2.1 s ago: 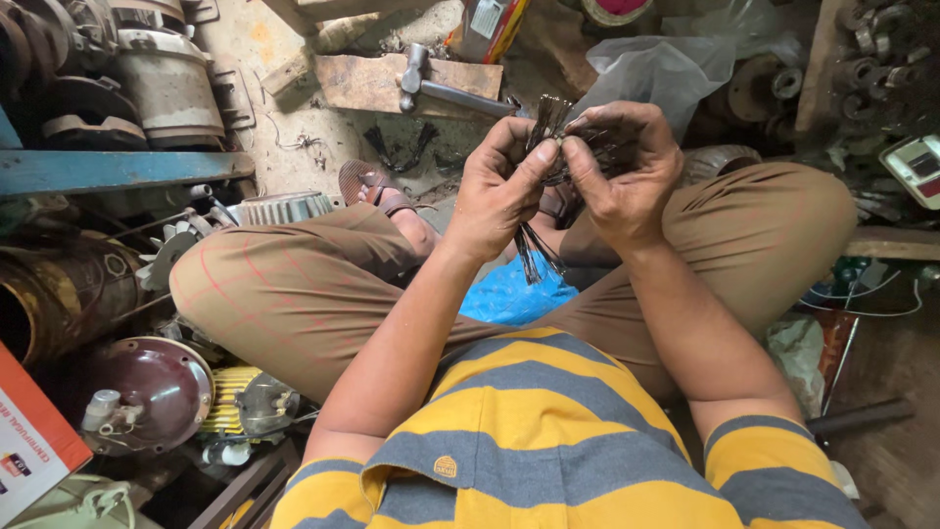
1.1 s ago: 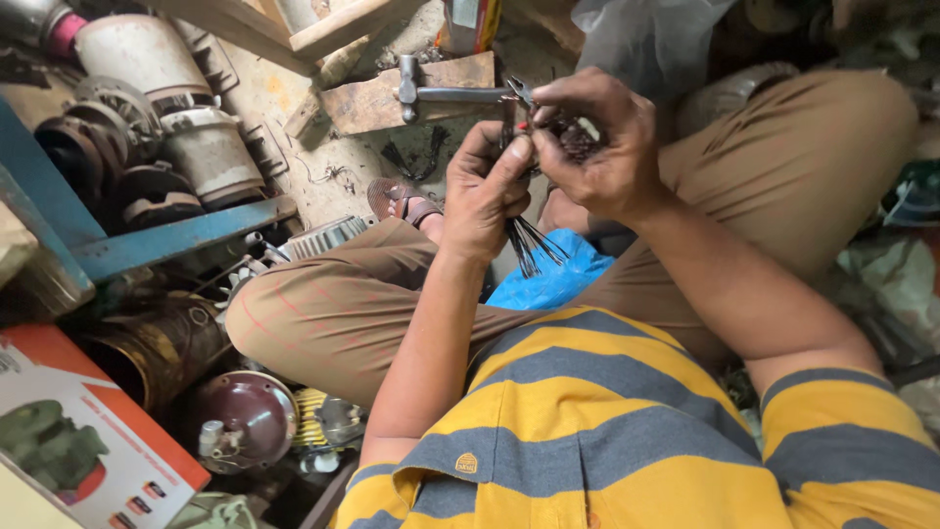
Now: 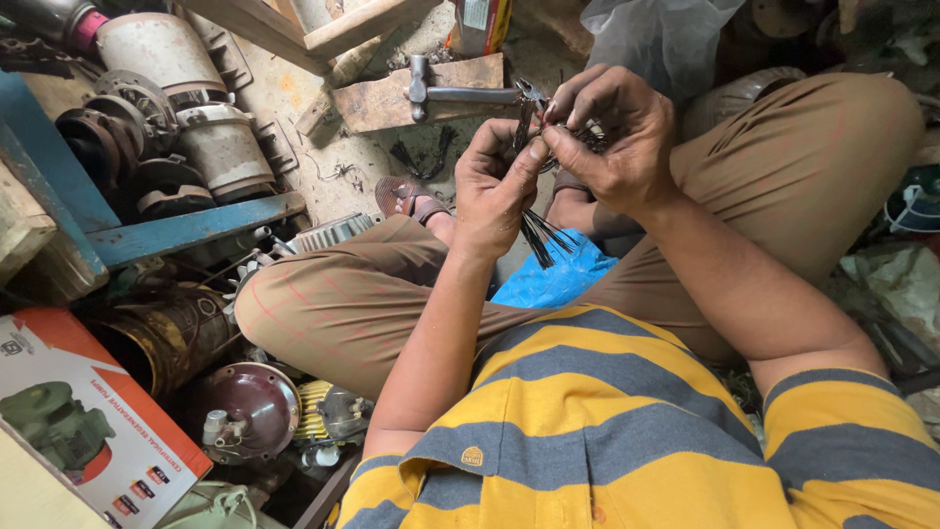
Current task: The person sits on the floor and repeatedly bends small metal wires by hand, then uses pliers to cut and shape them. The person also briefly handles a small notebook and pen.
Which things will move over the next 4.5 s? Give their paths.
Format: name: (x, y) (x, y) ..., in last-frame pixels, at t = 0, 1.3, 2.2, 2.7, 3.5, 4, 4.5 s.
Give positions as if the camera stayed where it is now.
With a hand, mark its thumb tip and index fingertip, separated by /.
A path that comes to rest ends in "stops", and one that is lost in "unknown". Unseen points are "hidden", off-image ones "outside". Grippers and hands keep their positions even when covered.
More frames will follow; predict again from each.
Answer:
thin bundle of dark wires: (535, 165) (514, 178) (527, 190) (532, 192) (524, 176) stops
left hand: (537, 149)/(532, 140) (501, 156)/(509, 146) (513, 173)/(521, 163) (514, 172)/(524, 162) (504, 152)/(507, 143) (510, 153)/(519, 144) (511, 152)/(523, 143)
right hand: (553, 136)/(579, 121) (531, 154)/(552, 136) (545, 163)/(549, 136) (544, 159)/(556, 142) (545, 150)/(560, 118) (546, 147)/(550, 117) (547, 145)/(552, 114)

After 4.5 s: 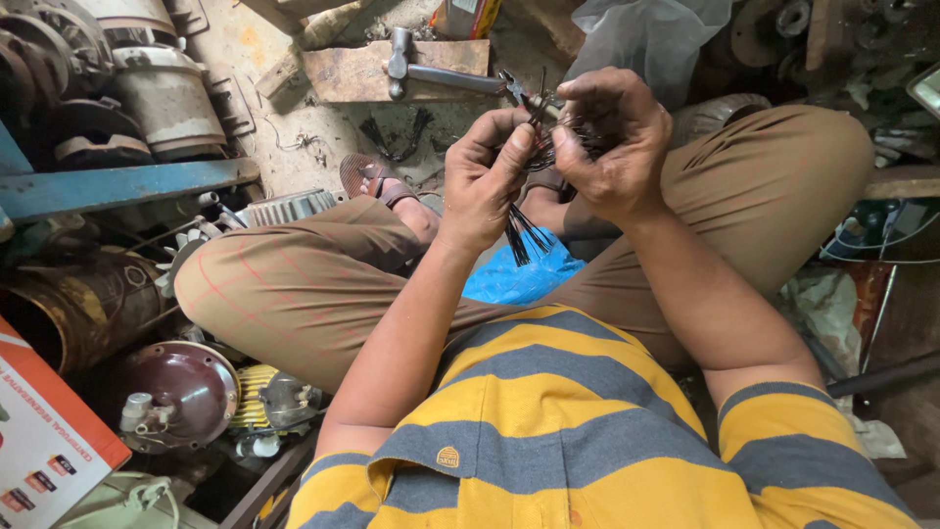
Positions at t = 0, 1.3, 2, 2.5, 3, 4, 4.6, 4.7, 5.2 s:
thin bundle of dark wires: (535, 156) (533, 165) (531, 165) (539, 163) (541, 162) (540, 164) (537, 177) stops
left hand: (521, 133)/(532, 126) (524, 146)/(533, 137) (532, 139)/(527, 134) (538, 141)/(528, 137) (535, 143)/(531, 138) (527, 148)/(524, 144) (512, 159)/(511, 159) stops
right hand: (562, 131)/(573, 98) (562, 144)/(583, 125) (560, 130)/(580, 95) (563, 130)/(568, 106) (558, 129)/(568, 104) (555, 138)/(558, 114) (553, 154)/(558, 120) (549, 157)/(558, 125) (546, 158)/(567, 143)

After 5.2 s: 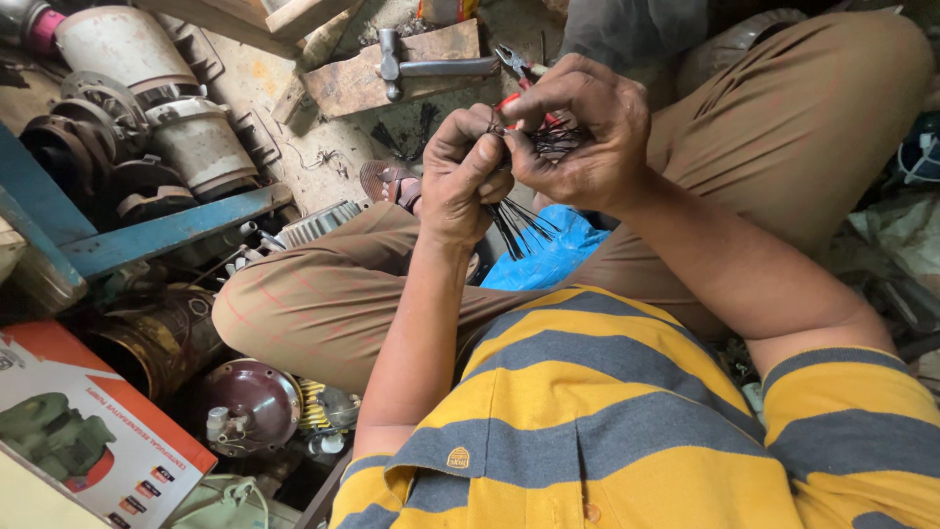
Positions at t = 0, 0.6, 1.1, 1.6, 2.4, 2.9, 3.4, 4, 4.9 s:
thin bundle of dark wires: (510, 154) (520, 145) (478, 102) (464, 112) (444, 128) (421, 99) hidden hidden hidden
left hand: (487, 140)/(486, 140) (502, 129)/(501, 127) (486, 81)/(482, 78) (433, 113)/(397, 79) (366, 86)/(404, 114) (315, 111)/(335, 78) unknown
right hand: (513, 130)/(527, 110) (526, 116)/(545, 93) (480, 133)/(435, 56) (474, 153)/(484, 159) (420, 124)/(439, 161) (400, 108)/(421, 138) (263, 62)/(273, 41) (343, 106)/(368, 96) (375, 63)/(392, 54)

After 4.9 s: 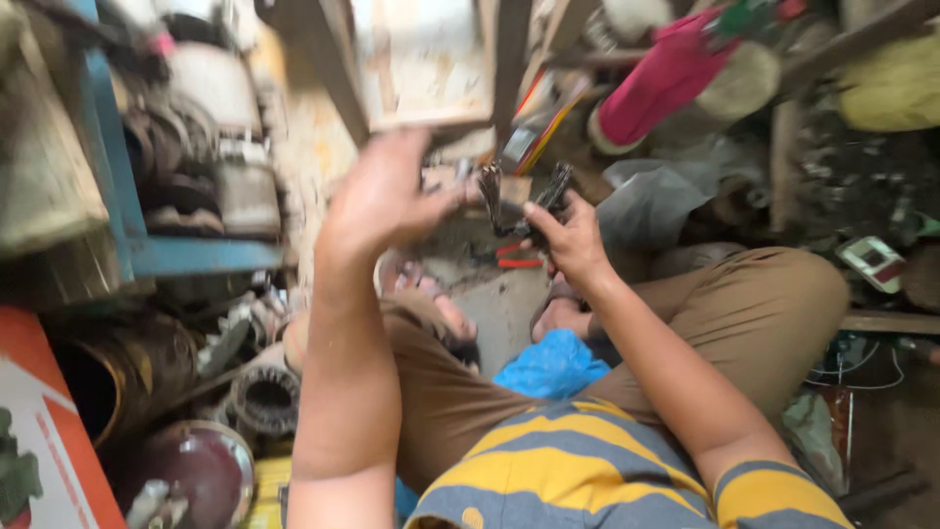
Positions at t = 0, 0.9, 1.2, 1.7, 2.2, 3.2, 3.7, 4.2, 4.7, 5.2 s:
thick bundle of dark wires: (526, 213) (651, 299) (668, 243) (677, 220) (698, 218) (637, 230) (652, 243) (626, 251) (641, 244) (613, 235)
left hand: (477, 185)/(441, 136) (646, 319)/(656, 294) (639, 313)/(659, 281) (606, 228)/(608, 208) (617, 231)/(618, 236) (593, 212)/(592, 211) (579, 218)/(587, 202) (539, 202)/(553, 208) (615, 230)/(618, 228) (594, 219)/(594, 220)
right hand: (522, 207)/(526, 204) (617, 227)/(599, 204) (611, 216)/(612, 200) (622, 218)/(617, 201) (642, 215)/(615, 190) (608, 211)/(606, 187) (609, 222)/(614, 203) (597, 233)/(613, 211) (629, 210)/(642, 185) (605, 203)/(637, 183)

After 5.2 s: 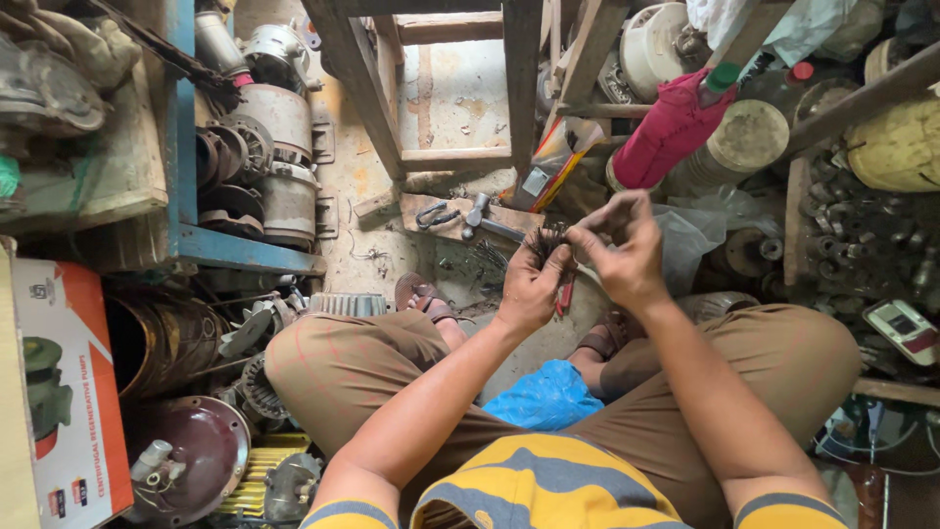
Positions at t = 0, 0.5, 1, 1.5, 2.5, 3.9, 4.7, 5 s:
thick bundle of dark wires: (546, 250) (545, 250) (545, 250) (552, 255) (527, 242) (527, 253) stops
left hand: (567, 249)/(569, 251) (557, 242)/(563, 242) (559, 251)/(566, 244) (567, 256)/(567, 251) (545, 241)/(548, 243) (554, 259)/(547, 247) stops
right hand: (576, 233)/(605, 217) (582, 230)/(615, 215) (574, 242)/(599, 213) (582, 251)/(613, 237) (586, 247)/(615, 222) (562, 274)/(599, 235) (561, 279)/(592, 243) (563, 280)/(589, 239)

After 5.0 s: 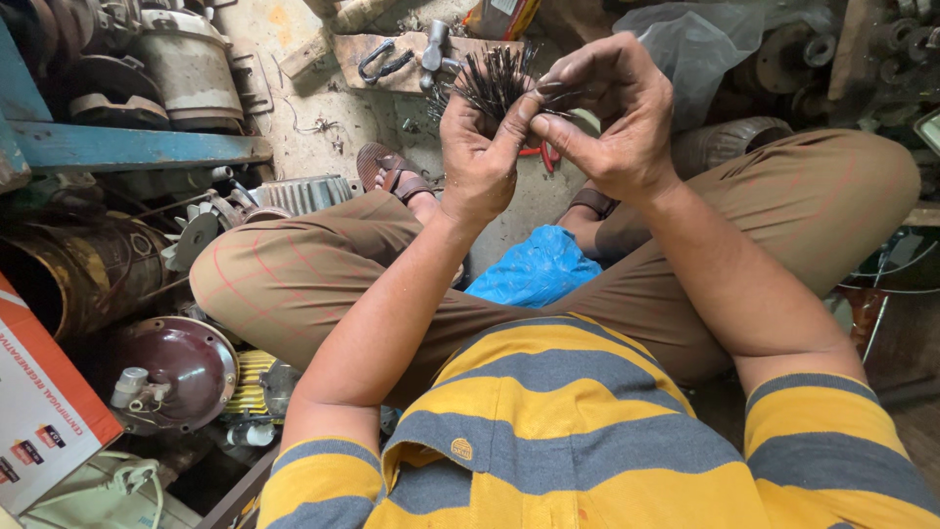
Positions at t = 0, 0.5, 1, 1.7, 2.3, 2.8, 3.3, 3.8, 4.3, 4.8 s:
thick bundle of dark wires: (496, 91) (503, 91) (507, 88) (510, 78) (519, 80) (515, 86) (503, 90) (504, 81) stops
left hand: (530, 102)/(522, 83) (535, 103)/(528, 84) (521, 102)/(525, 79) (539, 95)/(530, 72) (553, 98)/(543, 74) (545, 105)/(533, 73) (534, 113)/(524, 80) (500, 82)/(508, 68) (537, 90)/(521, 65) (540, 89)/(520, 68)
right hand: (538, 122)/(570, 55) (537, 126)/(572, 48) (556, 101)/(587, 87) (574, 105)/(587, 39) (579, 104)/(605, 47) (571, 115)/(588, 52) (559, 123)/(570, 59) (547, 124)/(574, 122) (563, 106)/(586, 60) (567, 101)/(597, 52)

